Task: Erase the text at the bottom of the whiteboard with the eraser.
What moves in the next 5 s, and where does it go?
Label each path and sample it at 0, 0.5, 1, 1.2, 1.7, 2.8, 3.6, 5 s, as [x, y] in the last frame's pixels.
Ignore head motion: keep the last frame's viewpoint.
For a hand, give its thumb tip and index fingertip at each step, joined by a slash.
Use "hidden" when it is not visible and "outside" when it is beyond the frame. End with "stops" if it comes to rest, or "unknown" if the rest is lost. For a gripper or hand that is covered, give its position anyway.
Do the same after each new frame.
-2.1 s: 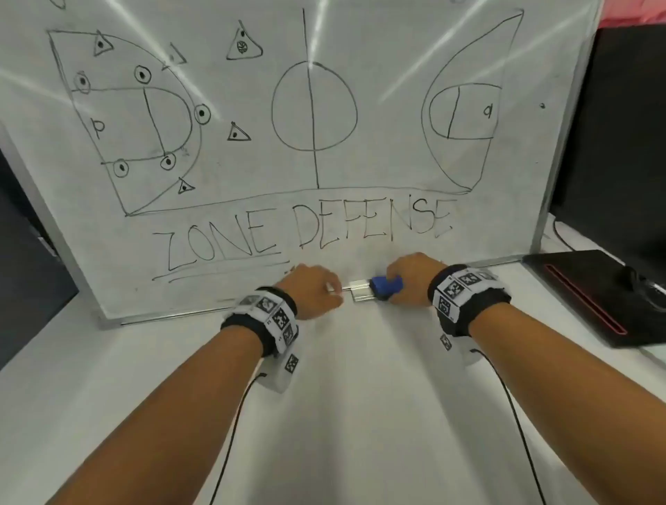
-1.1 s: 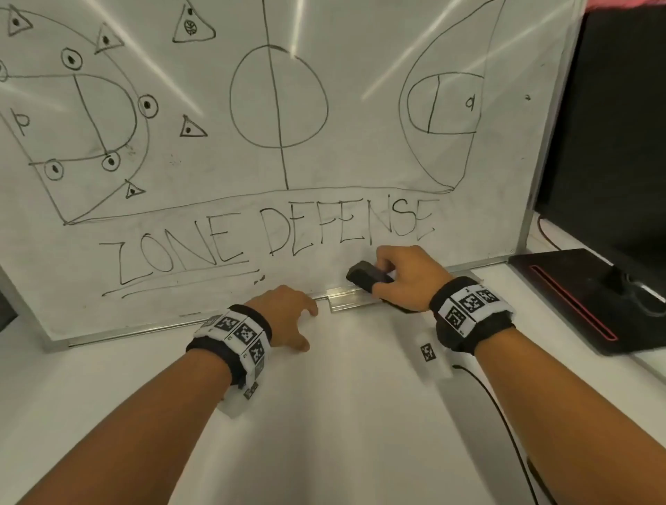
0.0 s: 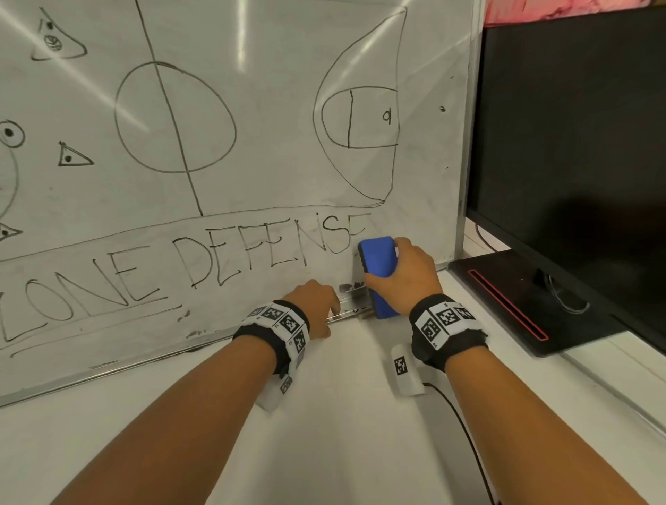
blue whiteboard eraser: [381, 275] [374, 277] [372, 270] [376, 293] [368, 272] [359, 272] [368, 253] [364, 255]
right hand: [365, 276]/[390, 248] [361, 283]/[380, 247] [364, 272]/[373, 238] [367, 298]/[373, 263] [360, 275]/[367, 242] [344, 268]/[357, 238] [354, 249]/[369, 220] [348, 251]/[365, 223]

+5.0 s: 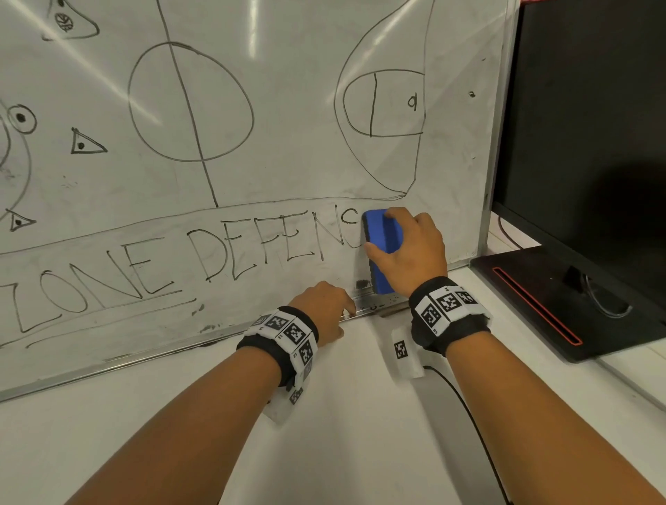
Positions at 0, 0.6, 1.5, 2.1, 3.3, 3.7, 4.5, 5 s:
blue whiteboard eraser: [384, 250] [375, 271] [385, 256] [387, 257] [378, 258] [372, 245] [365, 249] [359, 259]
left hand: [342, 330]/[352, 308] [339, 338]/[330, 314] stops
right hand: [367, 246]/[386, 216] [358, 266]/[373, 236] [369, 248]/[388, 220] [371, 250]/[389, 221] [363, 257]/[374, 225] [357, 242]/[373, 210] [349, 244]/[364, 214] [342, 253]/[356, 220]

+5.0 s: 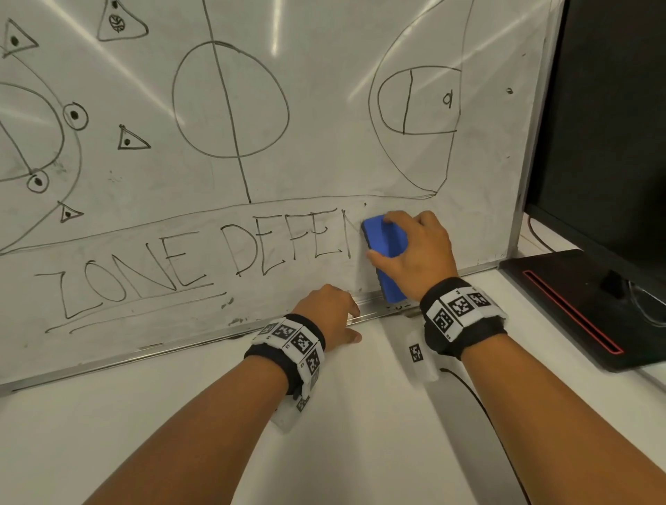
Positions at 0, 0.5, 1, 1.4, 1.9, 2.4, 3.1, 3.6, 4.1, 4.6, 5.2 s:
blue whiteboard eraser: [387, 257] [384, 249] [384, 267] [374, 263] [369, 283] [367, 255] [364, 256] [364, 250] [359, 249] [365, 256] [369, 278]
left hand: [361, 334]/[357, 311] [361, 334]/[357, 311] [358, 337]/[353, 310] [348, 344]/[337, 315] [322, 350]/[321, 316] [308, 352]/[313, 310] [312, 346]/[320, 309] [308, 331]/[315, 306] [300, 343]/[318, 307] [308, 331]/[317, 292] [304, 329]/[313, 296]
right hand: [371, 251]/[385, 219] [368, 242]/[384, 211] [366, 262]/[383, 233] [356, 259]/[373, 231] [351, 277]/[363, 246] [350, 251]/[367, 220] [347, 252]/[362, 219] [349, 246]/[362, 214] [344, 246]/[358, 213] [349, 256]/[361, 219] [353, 280]/[364, 247]

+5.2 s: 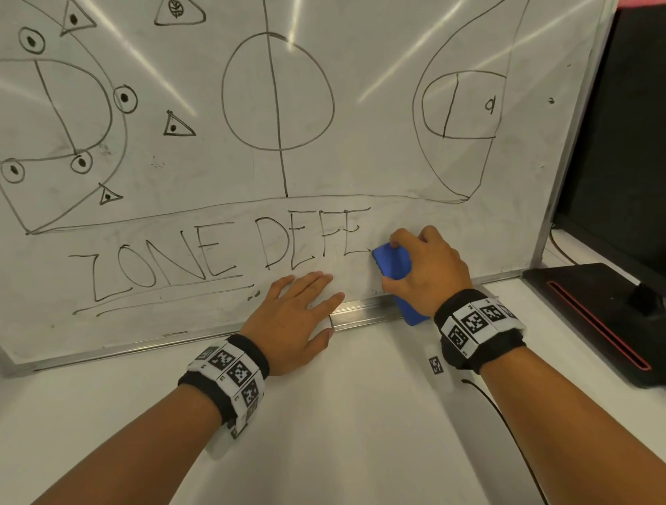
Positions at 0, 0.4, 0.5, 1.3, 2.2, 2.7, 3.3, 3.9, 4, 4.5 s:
blue whiteboard eraser: [399, 279] [398, 273] [400, 278] [382, 255] [374, 275] [363, 288] [358, 269] [362, 255] [368, 241] [344, 251]
left hand: [332, 326]/[340, 293] [328, 328]/[338, 294] [328, 327]/[338, 294] [320, 328]/[329, 297] [314, 327]/[322, 302] [315, 326]/[322, 302] [309, 326]/[316, 307] [304, 327]/[311, 303] [303, 326]/[310, 303] [300, 325]/[307, 307]
right hand: [382, 280]/[394, 248] [385, 281]/[394, 247] [391, 285]/[394, 253] [374, 272]/[378, 230] [356, 271]/[371, 236] [344, 279]/[360, 245] [340, 260]/[356, 223] [344, 246]/[361, 209] [352, 234]/[373, 197] [325, 243]/[344, 206]

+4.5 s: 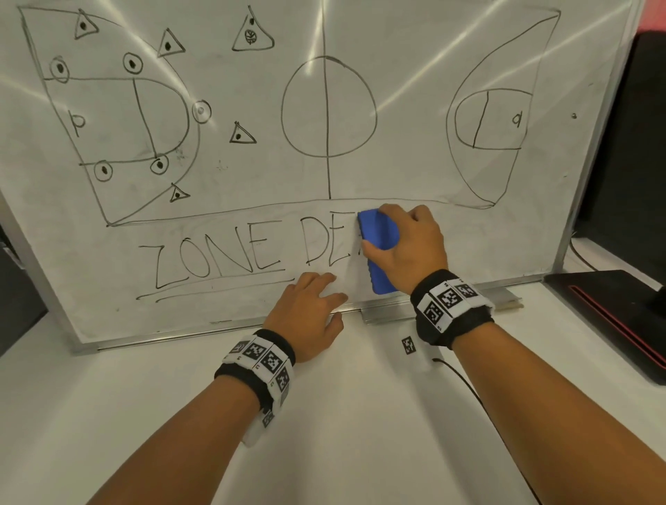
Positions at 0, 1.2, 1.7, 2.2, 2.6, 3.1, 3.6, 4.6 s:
blue whiteboard eraser: [380, 249] [379, 282] [356, 288] [346, 302] [349, 282] [352, 258] [355, 262] [323, 270]
left hand: [338, 316]/[342, 301] [330, 310]/[334, 294] [312, 309]/[316, 289] [306, 310]/[308, 291] [308, 309]/[310, 290] [303, 302]/[308, 263] [304, 302]/[309, 253] [288, 299]/[283, 258]
right hand: [363, 241]/[380, 208] [362, 274]/[375, 244] [338, 279]/[352, 250] [327, 293]/[341, 267] [329, 272]/[344, 243] [332, 248]/[349, 217] [335, 252]/[351, 219] [304, 264]/[317, 228]

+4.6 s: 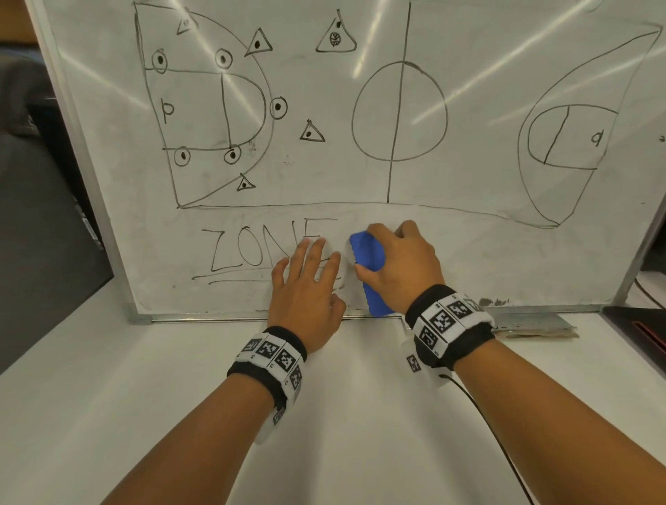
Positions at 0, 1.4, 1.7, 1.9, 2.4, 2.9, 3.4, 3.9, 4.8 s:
blue whiteboard eraser: [373, 272] [370, 287] [372, 291] [373, 285] [362, 274] [323, 263] [293, 258] [303, 259] [317, 245]
left hand: [334, 296]/[333, 256] [318, 300]/[313, 255] [365, 328]/[355, 278] [379, 327]/[364, 261] [370, 313]/[346, 264] [339, 295]/[322, 240] [306, 291]/[294, 236] [320, 288]/[302, 233] [332, 279]/[321, 226]
right hand: [355, 264]/[371, 230] [353, 281]/[368, 249] [355, 278]/[383, 254] [357, 270]/[384, 250] [365, 271]/[380, 248] [395, 266]/[399, 236] [381, 283]/[390, 244] [380, 292]/[388, 244] [368, 296]/[382, 301]

